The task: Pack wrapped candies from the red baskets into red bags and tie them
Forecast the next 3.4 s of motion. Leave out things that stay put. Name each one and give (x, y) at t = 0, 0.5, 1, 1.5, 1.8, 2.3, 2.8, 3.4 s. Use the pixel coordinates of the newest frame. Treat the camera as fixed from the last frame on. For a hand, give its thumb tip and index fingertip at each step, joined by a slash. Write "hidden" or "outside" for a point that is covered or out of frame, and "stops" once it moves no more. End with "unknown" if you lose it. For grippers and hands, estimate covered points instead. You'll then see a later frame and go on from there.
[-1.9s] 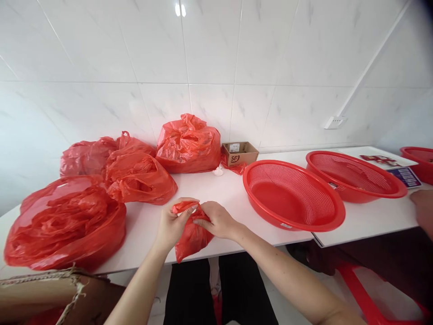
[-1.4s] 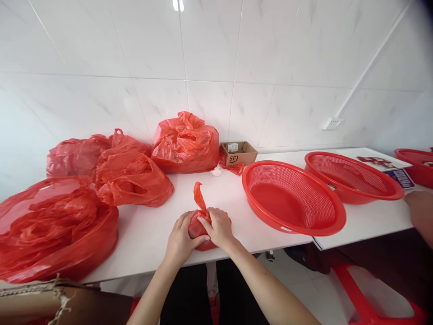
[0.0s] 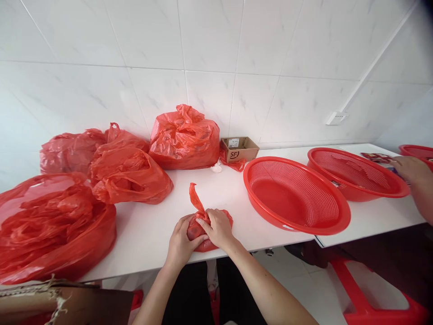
left hand: (205, 232)/(196, 216) (205, 232)/(197, 218) (204, 232)/(197, 222) (205, 232)/(196, 227) (205, 233)/(196, 227) (205, 233)/(198, 224) stops

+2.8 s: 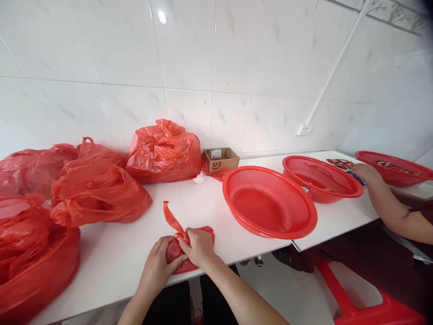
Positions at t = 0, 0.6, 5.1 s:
red plastic basket: (321, 179) (321, 179) (261, 237)
left hand: (184, 251)/(177, 240) (184, 251)/(178, 240) (173, 223)/(175, 221)
right hand: (180, 238)/(187, 242) (182, 239)/(187, 243) (313, 260)/(310, 249)

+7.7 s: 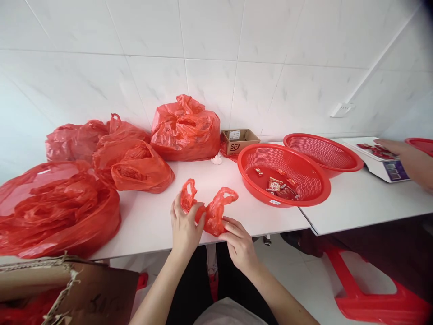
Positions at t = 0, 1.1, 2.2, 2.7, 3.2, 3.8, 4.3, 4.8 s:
thin red plastic bag: (210, 211) (207, 217) (225, 223) (223, 217) (223, 219) (213, 215) (216, 216) (220, 213)
small red wrapped candy: (258, 172) (258, 172) hidden hidden hidden (231, 206) stops
left hand: (199, 216)/(201, 205) (201, 231)/(205, 217) (196, 218)/(199, 205) (199, 215)/(195, 208) (200, 216)/(195, 208) (195, 217)/(184, 203) (195, 221)/(187, 203) (201, 219)/(193, 200)
right hand: (230, 233)/(217, 238) (224, 213)/(217, 202) (249, 164)/(245, 160) unknown

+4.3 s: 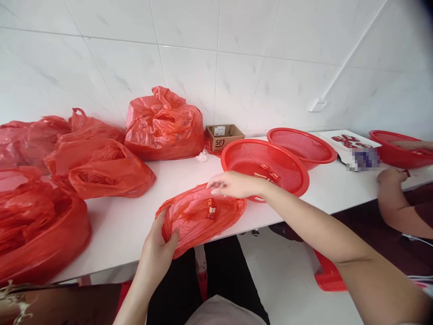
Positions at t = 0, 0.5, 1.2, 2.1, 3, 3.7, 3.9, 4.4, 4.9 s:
small red wrapped candy: (273, 175) (275, 174) (276, 172) hidden (209, 220) stops
dark red wrapped candy: hidden hidden hidden hidden hidden (249, 166) (217, 211) (197, 234) (197, 234)
left hand: (176, 225)/(168, 206) (182, 222)/(174, 202) (180, 222)/(171, 205) (184, 219)/(176, 200) stops
right hand: (214, 191)/(209, 188) (258, 192)/(251, 188) (265, 173)/(267, 171) (212, 201)/(207, 195) (258, 170)/(259, 168) (242, 163)/(243, 162) (215, 195)/(216, 184) (246, 182)/(242, 171) (265, 176)/(266, 174)

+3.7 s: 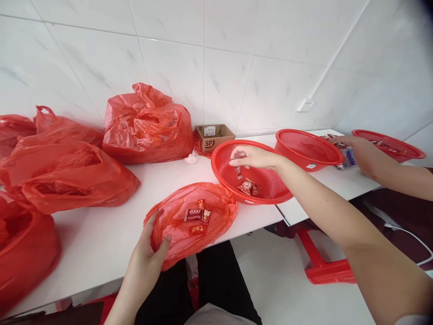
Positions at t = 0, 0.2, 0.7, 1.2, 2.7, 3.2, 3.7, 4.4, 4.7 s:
thin red plastic bag: (191, 221) (190, 222) (192, 227) (191, 228) (159, 225) (135, 255) (150, 244) (153, 242) (151, 237)
dark red wrapped candy: (239, 170) (205, 220) (184, 246) (184, 246) hidden hidden hidden hidden hidden
left hand: (169, 230)/(158, 210) (170, 230)/(159, 209) (170, 230)/(159, 209) (169, 231)/(157, 211) (88, 225)/(93, 205) (74, 215)/(78, 208) (35, 210)/(65, 196) (160, 179)/(158, 192) (150, 173)/(159, 186)
right hand: (231, 167)/(232, 165) (201, 204)/(203, 191) (236, 187)/(232, 174) (256, 178)/(256, 175) unknown

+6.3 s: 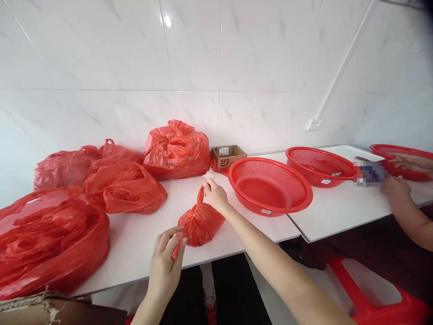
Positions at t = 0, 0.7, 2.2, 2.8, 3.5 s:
thin red plastic bag: (200, 223) (202, 232) (198, 227) (201, 227) (193, 230)
left hand: (185, 242)/(189, 239) (186, 225)/(187, 231) (184, 210)/(192, 210) (191, 207)/(197, 208) (193, 224)/(194, 221)
right hand: (205, 185)/(204, 191) (212, 208)/(213, 213) (194, 194)/(198, 197) (196, 192)/(197, 191) (200, 221)/(193, 213)

